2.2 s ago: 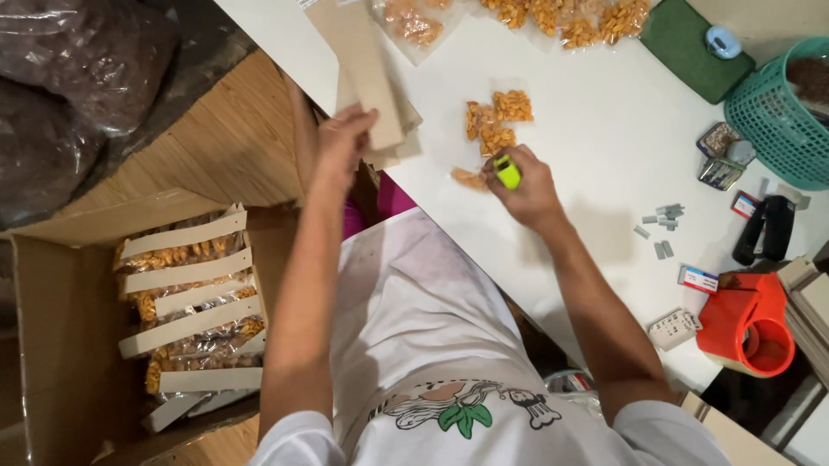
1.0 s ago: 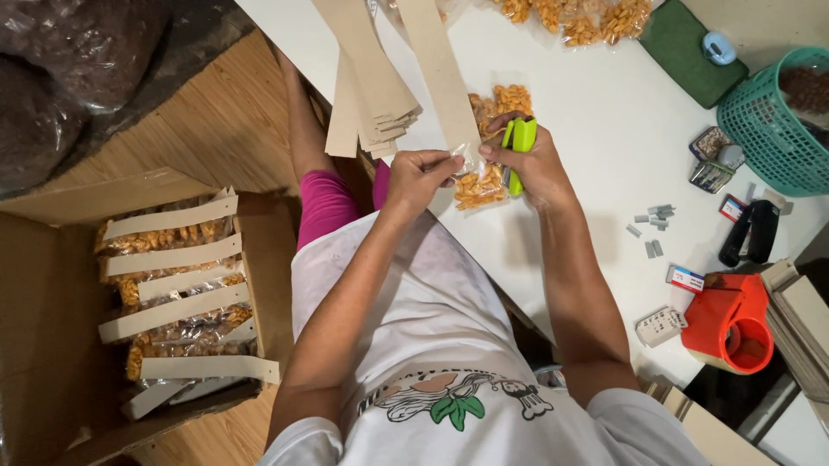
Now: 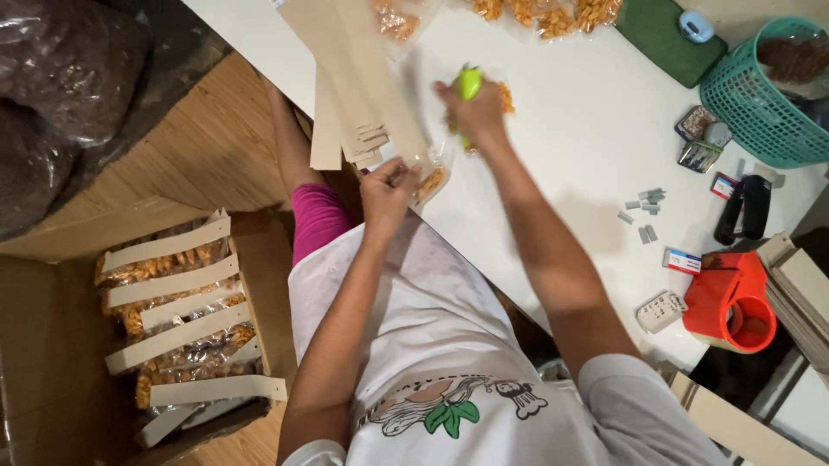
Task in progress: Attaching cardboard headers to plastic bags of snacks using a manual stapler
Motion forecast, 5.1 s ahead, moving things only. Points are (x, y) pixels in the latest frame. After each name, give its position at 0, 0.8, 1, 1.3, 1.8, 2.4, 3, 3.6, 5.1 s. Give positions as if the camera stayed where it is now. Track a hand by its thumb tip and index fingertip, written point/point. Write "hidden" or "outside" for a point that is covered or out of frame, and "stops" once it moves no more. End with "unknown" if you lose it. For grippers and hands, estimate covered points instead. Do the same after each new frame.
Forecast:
lime green stapler: (468, 88) (470, 149) (468, 155) (486, 114) (465, 115) (510, 142) (470, 154) (478, 113) (472, 135)
cardboard header strip: (385, 84) (390, 71) (386, 76) (422, 74) (431, 79) (379, 100) (396, 83) (457, 80) (405, 93)
small bag of orange snacks: (429, 183) (434, 190) hidden hidden hidden (443, 215) (443, 214) (459, 218) (454, 226)
small bag of orange snacks: (464, 129) (431, 170) (426, 173) (450, 176) (453, 183) (434, 189) (441, 197) (460, 203) (450, 208)
small bag of orange snacks: (501, 97) hidden hidden hidden hidden (480, 164) (437, 180) (460, 187) (447, 193)
small bag of orange snacks: (459, 113) (459, 113) (459, 113) (459, 113) (459, 113) (459, 113) (459, 113) hidden (442, 175)
left hand: (417, 170)/(416, 165) (409, 163)/(415, 157) (410, 156)/(415, 158) (430, 159)/(436, 158) (439, 164)/(435, 185) (406, 167)/(409, 161) (419, 158)/(423, 159) (448, 163)/(443, 188) (425, 160)/(429, 161)
right hand: (443, 80)/(454, 97) (441, 167)/(449, 140) (436, 169)/(448, 143) (501, 64)/(475, 95) (456, 69)/(455, 102) (485, 168)/(495, 150) (443, 164)/(452, 145) (474, 73)/(469, 107) (443, 149)/(450, 131)

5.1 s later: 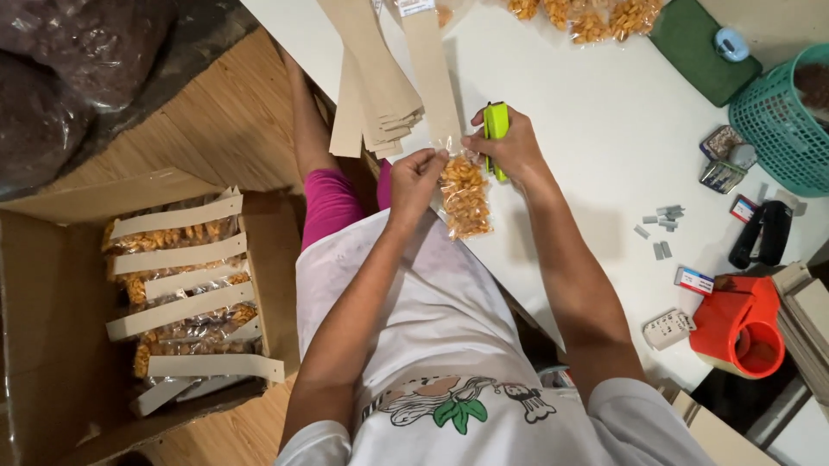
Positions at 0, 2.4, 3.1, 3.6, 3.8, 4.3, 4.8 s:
lime green stapler: (496, 133) outside (580, 4) (519, 32) (550, 51) (537, 178) (541, 210)
cardboard header strip: (434, 84) (437, 111) (445, 111) (452, 111) (448, 121) stops
small bag of orange snacks: (469, 223) (495, 233) (496, 207) (501, 225) (499, 232) (493, 245) (488, 247)
small bag of orange snacks: (466, 205) (489, 213) (489, 191) (494, 205) (492, 212) (485, 225) (482, 226)
small bag of orange snacks: (464, 189) (483, 196) (483, 177) (487, 189) (484, 195) (478, 207) (477, 207)
small bag of orange snacks: (461, 171) (476, 180) (476, 163) (480, 175) (476, 180) (470, 188) (472, 187)
small bag of orange snacks: hidden hidden (521, 173) (521, 173) (521, 173) (511, 200) (512, 231)
left hand: (447, 154)/(450, 155) (458, 167)/(443, 186) (456, 150)/(457, 164) (454, 161)/(454, 174) (451, 163)/(453, 173) (444, 163)/(448, 159) (449, 162)/(452, 157)
right hand: (465, 145)/(474, 127) outside (572, 16)/outside (515, 43)/(512, 8) (553, 75)/(539, 22) (524, 191)/(542, 174) (530, 224)/(550, 197)

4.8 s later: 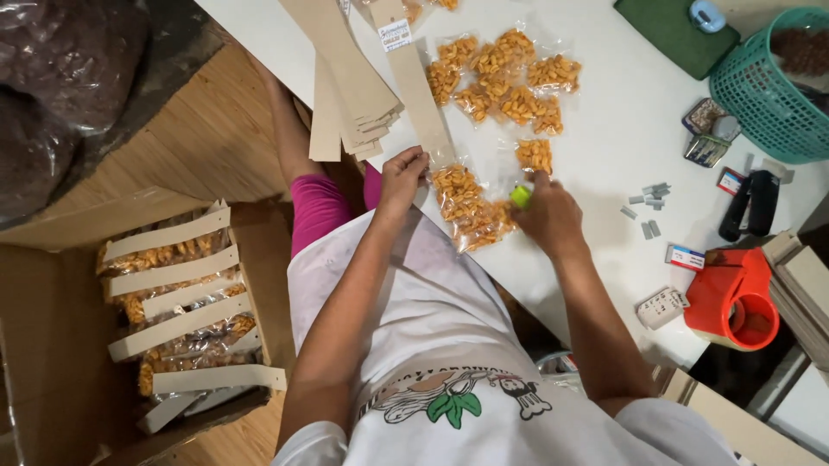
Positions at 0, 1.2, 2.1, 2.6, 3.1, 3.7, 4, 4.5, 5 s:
lime green stapler: (521, 197) (518, 109) (545, 154) (503, 151) (516, 106) (503, 114) (544, 125) (508, 122) (519, 100)
cardboard header strip: (424, 114) (475, 107) (437, 119) (449, 115) (482, 108) (434, 120) (439, 122) (454, 112) (492, 112)
small bag of orange snacks: (471, 238) (480, 237) (484, 248) (488, 251) (490, 248) (494, 253) stops
small bag of orange snacks: (464, 217) (479, 220) (479, 230) hidden hidden hidden hidden hidden hidden
small bag of orange snacks: (457, 199) (479, 202) (472, 211) hidden hidden hidden hidden hidden hidden
small bag of orange snacks: (451, 180) (480, 188) (467, 196) hidden hidden hidden hidden hidden hidden
small bag of orange snacks: (495, 220) (477, 177) (459, 179) (472, 197) (485, 198) (465, 195) (466, 198) (474, 200) (487, 204)
small bag of orange snacks: (534, 155) (534, 155) (531, 184) (462, 175) (479, 175) (453, 173) (454, 174) (468, 182) (484, 187)
small bag of orange snacks: (517, 105) (517, 105) (517, 105) (517, 105) (521, 110) (527, 116) (530, 119) (466, 161) (485, 167)
left hand: (425, 157)/(429, 152) (459, 155)/(465, 172) (435, 154)/(440, 153) (448, 151)/(453, 148) (472, 146)/(475, 167) (437, 150)/(443, 155) (433, 148)/(435, 146) (449, 142)/(452, 139) (477, 137)/(483, 150)
right hand: (511, 212)/(529, 183) (534, 65)/(502, 88) (532, 173)/(543, 158) (468, 157)/(482, 159) (535, 57)/(505, 84) (490, 122)/(506, 102) (524, 131)/(532, 116) (476, 133)/(482, 121) (538, 44)/(507, 52)

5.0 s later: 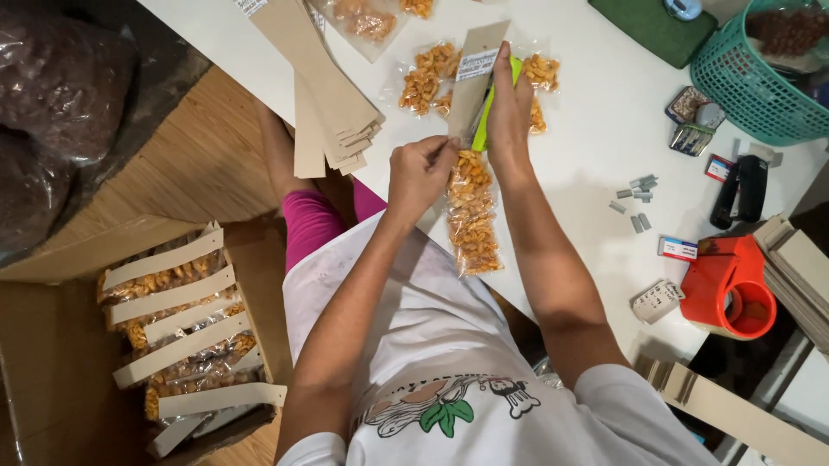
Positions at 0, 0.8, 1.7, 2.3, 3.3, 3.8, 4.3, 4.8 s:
lime green stapler: (492, 104) (531, 120) (512, 104) (492, 102) (550, 160) (488, 126) (520, 95) (494, 101)
cardboard header strip: (468, 116) (430, 132) (465, 125) (461, 125) (431, 135) (440, 129) (471, 123) (475, 115)
small bag of orange snacks: (478, 260) (491, 278) (490, 281) (495, 284) (504, 289) stops
small bag of orange snacks: (469, 170) (447, 179) (474, 193) (474, 195) (464, 196) hidden hidden hidden
small bag of orange snacks: (536, 116) (535, 146) (471, 172) (470, 173) (455, 174) (465, 194) (477, 191) hidden
small bag of orange snacks: hidden hidden hidden hidden (517, 165) (454, 166) (475, 165) (476, 170)
left hand: (455, 142)/(463, 154) (425, 156)/(429, 156) (455, 149)/(460, 145) (449, 151)/(459, 155) (427, 155)/(428, 146) (432, 150)/(441, 146) (460, 138)/(467, 148) (466, 145)/(468, 149)
right hand: (504, 48)/(477, 57) (523, 136)/(532, 117) (521, 58)/(494, 81) (490, 66)/(481, 88) (536, 175)/(542, 154) (458, 136)/(461, 115) (536, 46)/(509, 77) (501, 42)/(525, 69)

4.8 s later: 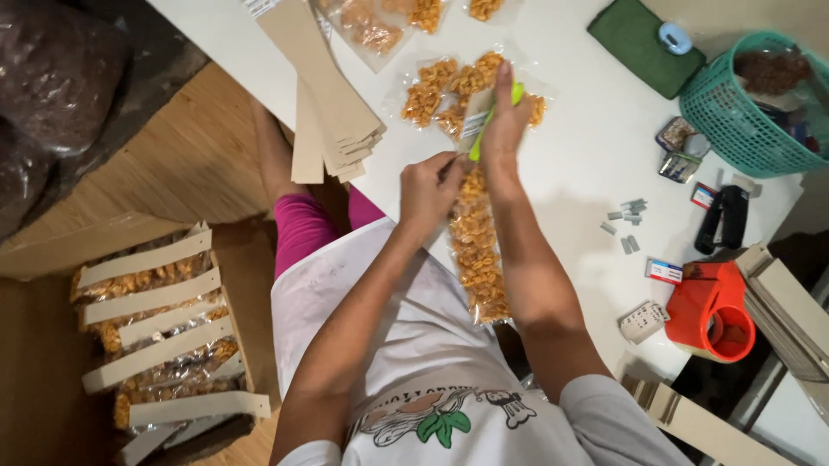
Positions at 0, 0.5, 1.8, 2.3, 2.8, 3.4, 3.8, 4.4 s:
lime green stapler: (492, 119) (546, 106) (491, 113) (481, 115) (528, 197) (521, 194) stops
cardboard header strip: (473, 132) (424, 145) (450, 147) (448, 144) (401, 169) stops
small bag of orange snacks: (491, 308) (497, 310) (497, 324) (491, 327) (505, 324) (509, 325) stops
small bag of orange snacks: (471, 185) (446, 182) (466, 202) (462, 210) (443, 210) stops
small bag of orange snacks: (535, 109) (517, 110) (452, 181) (445, 194) (419, 198) stops
left hand: (463, 161)/(465, 165) (427, 158)/(424, 156) (445, 161)/(455, 161) (451, 168)/(454, 183) (421, 174)/(416, 178) (417, 170)/(412, 181) (417, 172)/(411, 183) (419, 169)/(417, 175)
right hand: (503, 64)/(523, 90) (525, 117)/(553, 109) (509, 64)/(482, 88) (483, 76)/(479, 106) (537, 158)/(521, 177) (530, 157)/(516, 175) stops

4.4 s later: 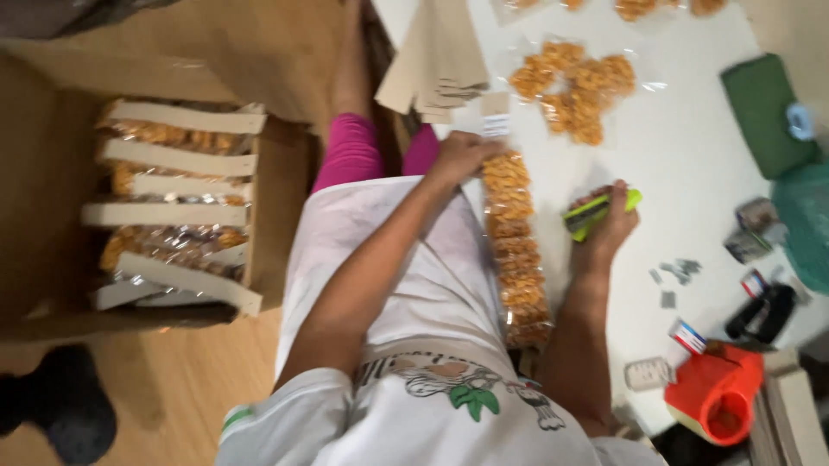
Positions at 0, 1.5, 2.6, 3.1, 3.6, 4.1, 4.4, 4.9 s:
lime green stapler: (600, 214) (601, 220) (555, 91) (580, 148) (588, 154) (598, 123) (597, 117) (647, 155)
cardboard header strip: (497, 136) (184, 258) (198, 250) stops
cardboard header strip: hidden (457, 3) (433, 19) (541, 30) (540, 48) (618, 75) (572, 66) (476, 65)
small bag of orange snacks: hidden (594, 134) (561, 153) (520, 175) (528, 178) (545, 172) (538, 169) (490, 180)
small bag of orange snacks: hidden hidden (629, 156) (629, 156) (629, 156) (629, 156) (623, 164) (616, 173)
left hand: (504, 147)/(495, 152) (271, 255)/(231, 214) (434, 72)/(427, 58) (511, 105)/(513, 98) (517, 143)/(516, 141) (539, 150)/(532, 163) (533, 155)/(532, 163) (482, 148)/(481, 138)
right hand: (624, 181)/(603, 195) (620, 192)/(603, 200) (535, 107)/(546, 92) (532, 145)/(548, 133) (550, 140)/(569, 123) (641, 76)/(604, 81) (614, 70)/(592, 109) (623, 164)/(633, 165)

